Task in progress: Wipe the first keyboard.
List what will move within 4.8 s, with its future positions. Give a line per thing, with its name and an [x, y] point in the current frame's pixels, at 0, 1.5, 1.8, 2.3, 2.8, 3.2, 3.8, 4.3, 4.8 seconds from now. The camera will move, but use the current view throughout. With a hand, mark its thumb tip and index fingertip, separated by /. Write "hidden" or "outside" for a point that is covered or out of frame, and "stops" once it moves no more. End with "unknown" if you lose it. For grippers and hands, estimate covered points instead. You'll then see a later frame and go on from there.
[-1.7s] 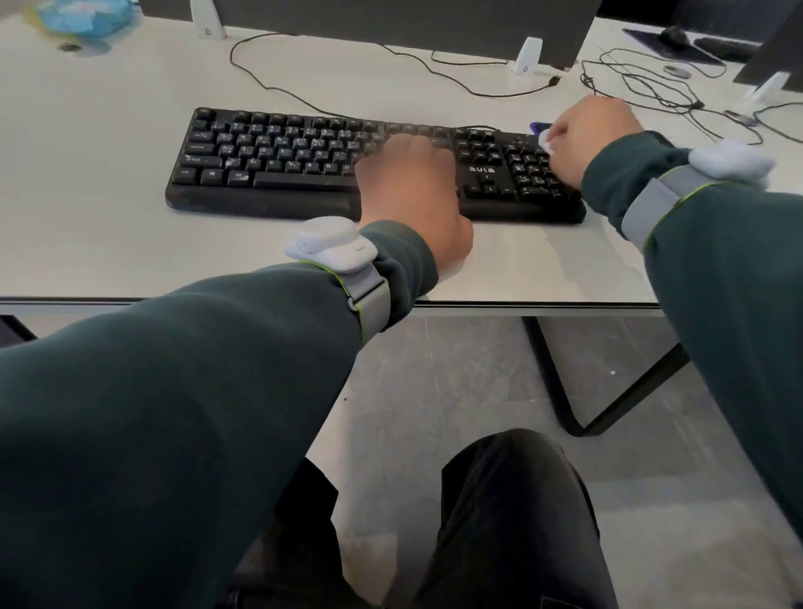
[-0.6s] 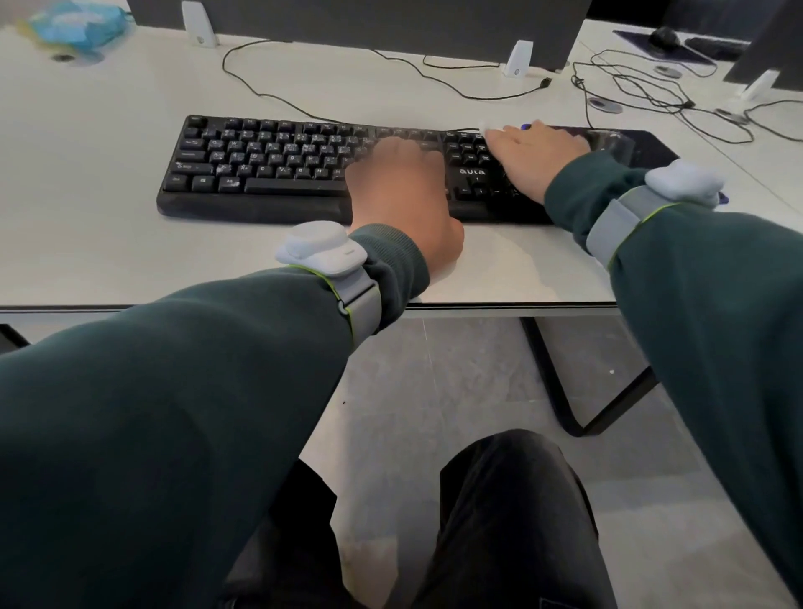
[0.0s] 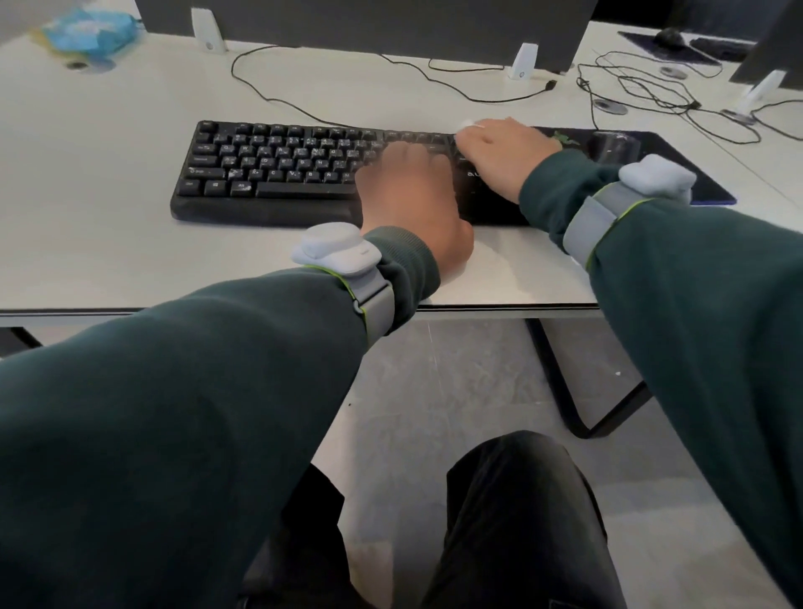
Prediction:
small white wipe: [465, 126] [495, 137] [507, 142] [499, 149] [558, 176] [538, 145] [527, 154] [541, 156] [538, 167]
left hand: [448, 216]/[437, 181] [448, 217]/[443, 182] [450, 218]/[444, 185] [448, 217]/[441, 182] [460, 216]/[474, 171] [455, 218]/[461, 175] [453, 218]/[457, 175] [455, 220]/[455, 177] [454, 223]/[451, 178]
right hand: [473, 129]/[480, 166] [512, 128]/[510, 165] [534, 136]/[525, 154] [518, 159]/[504, 165] [574, 186]/[562, 189] [565, 149]/[546, 146] [550, 163]/[522, 156] [546, 153]/[543, 158] [550, 183]/[542, 173]

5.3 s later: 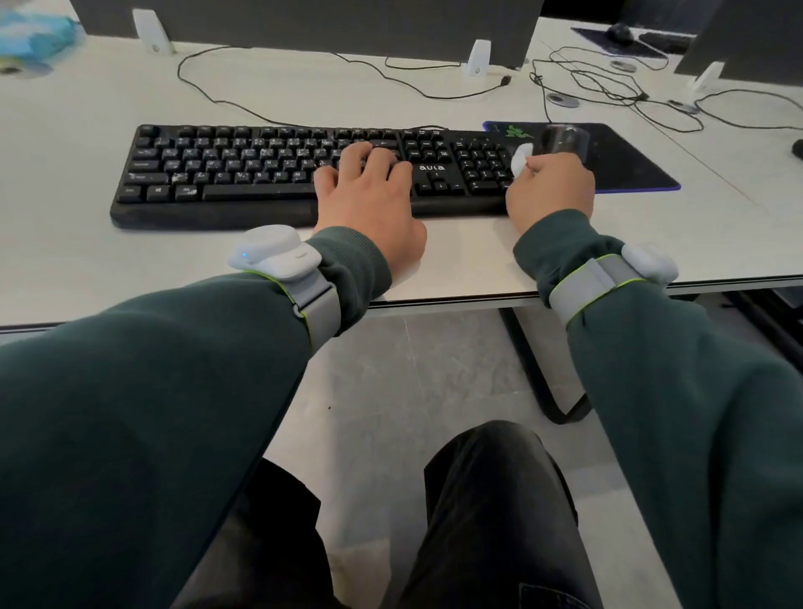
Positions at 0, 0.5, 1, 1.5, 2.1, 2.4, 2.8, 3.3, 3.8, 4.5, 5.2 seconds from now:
small white wipe: [521, 158] [520, 162] [490, 198] [531, 161] [458, 124] [454, 125] [481, 122] [494, 132] [508, 163] [490, 141] [498, 132]
left hand: [404, 216]/[400, 173] [424, 219]/[435, 182] [448, 219]/[454, 205] [448, 218]/[462, 197] [446, 223]/[457, 207] [444, 222]/[460, 203] [443, 223]/[460, 203] [442, 221]/[459, 201] [440, 221]/[463, 201] stops
right hand: [534, 172]/[519, 172] [544, 178]/[526, 166] [510, 217]/[499, 209] [543, 162]/[550, 164] [482, 133]/[469, 150] [486, 128]/[475, 147] [483, 129]/[480, 161] [506, 134]/[506, 161] [527, 155]/[520, 191] [490, 152]/[476, 177] [474, 110]/[473, 149]

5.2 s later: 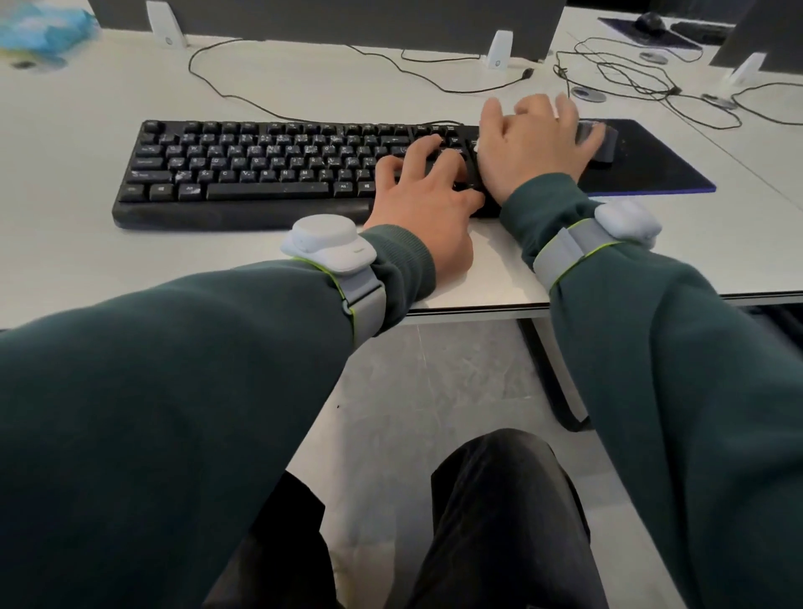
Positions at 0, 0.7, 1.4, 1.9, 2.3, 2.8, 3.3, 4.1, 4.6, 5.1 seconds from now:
small white wipe: [522, 130] [530, 120] [526, 130] [485, 147] [485, 140] [511, 135] [535, 131] [492, 165] [491, 185] [493, 178]
right hand: [496, 105]/[494, 147] [523, 111]/[529, 141] [518, 125]/[525, 155] [499, 162]/[491, 169] [491, 154]/[479, 159] [529, 139]/[530, 150] [540, 142]/[538, 158] [504, 183]/[483, 171] [507, 200]/[481, 194] [508, 194]/[482, 190]

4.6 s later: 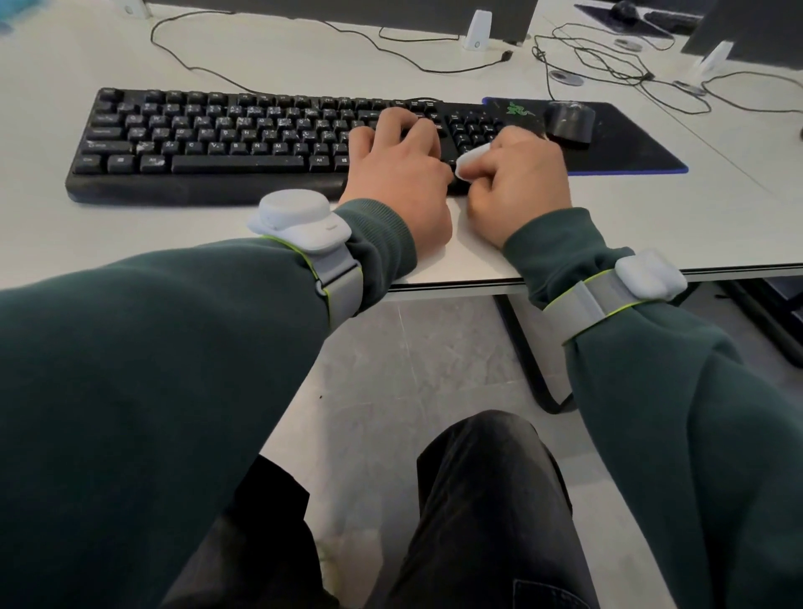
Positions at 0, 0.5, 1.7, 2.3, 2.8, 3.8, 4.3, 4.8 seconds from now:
small white wipe: [469, 159] [471, 152] [439, 104] [343, 97] [292, 99] [311, 97] [249, 109] [168, 106]
left hand: [429, 195]/[439, 182] [432, 199]/[443, 180] [428, 196]/[447, 181] [264, 146]/[278, 110] [113, 130]/[53, 79] [145, 145]/[127, 121] [144, 142]/[128, 124] [135, 140]/[104, 113]
right hand: [485, 175]/[459, 170] [487, 169]/[461, 165] [449, 104]/[468, 143] [353, 94]/[385, 133] [318, 94]/[337, 125] [332, 96]/[351, 122] [242, 82]/[244, 94] [169, 88]/[157, 103]

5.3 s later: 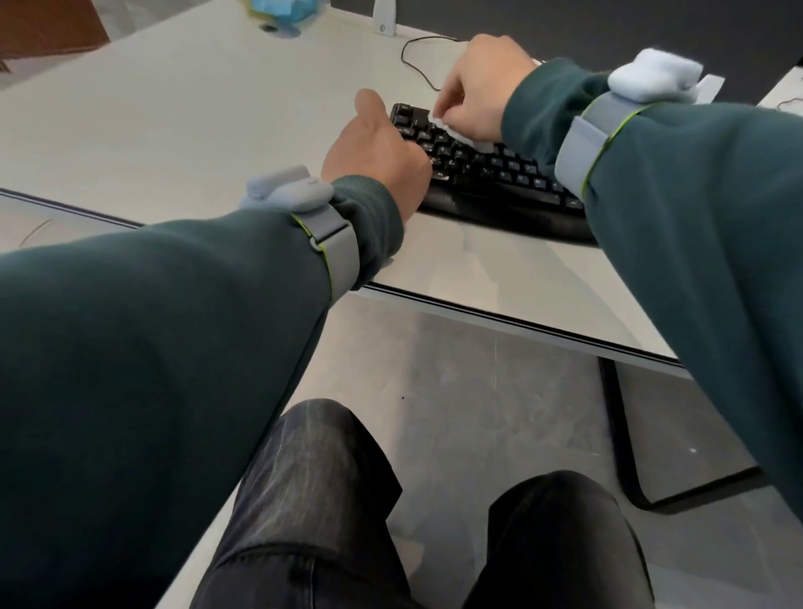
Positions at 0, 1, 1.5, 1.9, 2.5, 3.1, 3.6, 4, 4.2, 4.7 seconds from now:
small white wipe: [452, 129] [410, 118] [418, 117] [417, 119] [430, 110] [456, 125] [463, 129] [595, 158] [540, 141] [518, 118]
left hand: [390, 140]/[378, 122] [389, 139]/[382, 123] [390, 140]/[383, 121] [392, 141]/[383, 124] [382, 139]/[377, 121] [408, 147]/[403, 131] [432, 160]/[423, 142] [436, 161]/[431, 139] [447, 168]/[445, 146] [441, 162]/[433, 143]
right hand: [453, 109]/[434, 122] [423, 104]/[413, 118] [422, 102]/[409, 109] [434, 112]/[415, 120] [431, 102]/[415, 99] [464, 120]/[455, 121] [480, 122]/[460, 130] [617, 154]/[594, 159] [559, 128]/[534, 132] [533, 101]/[513, 111]

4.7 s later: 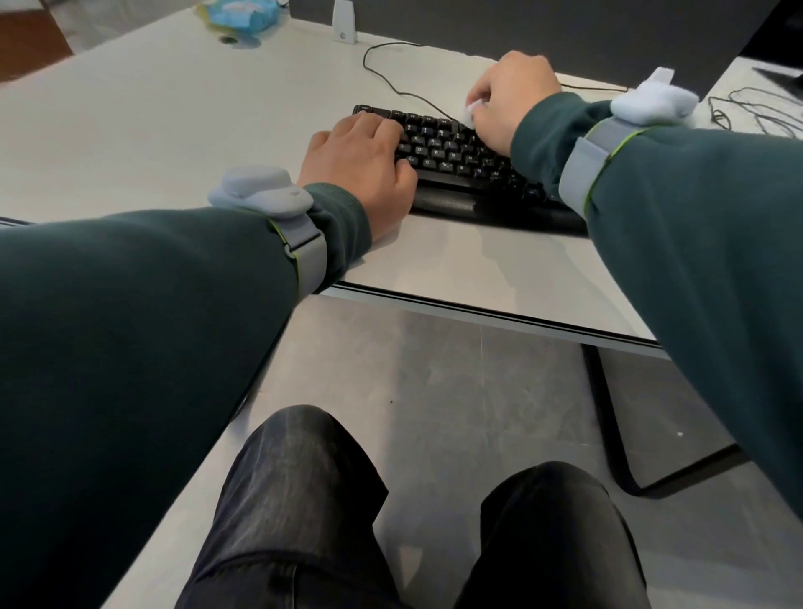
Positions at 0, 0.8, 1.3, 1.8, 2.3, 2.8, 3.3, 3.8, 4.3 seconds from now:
small white wipe: [473, 113] [581, 152] [525, 128] [527, 141] [510, 139] [516, 140] [604, 154] [613, 156] [621, 149]
left hand: [398, 159]/[390, 141] [393, 153]/[386, 136] [392, 151]/[384, 131] [390, 154]/[381, 138] [389, 152]/[378, 138] [386, 153]/[374, 140] [403, 162]/[401, 140] [423, 175]/[421, 151] [419, 173]/[414, 149]
right hand: [485, 96]/[468, 107] [601, 149]/[586, 151] [539, 116]/[516, 127] [538, 129]/[524, 138] [524, 127]/[513, 141] [527, 125]/[510, 139] [618, 148]/[603, 157] [643, 162]/[627, 183] [633, 154]/[640, 198]

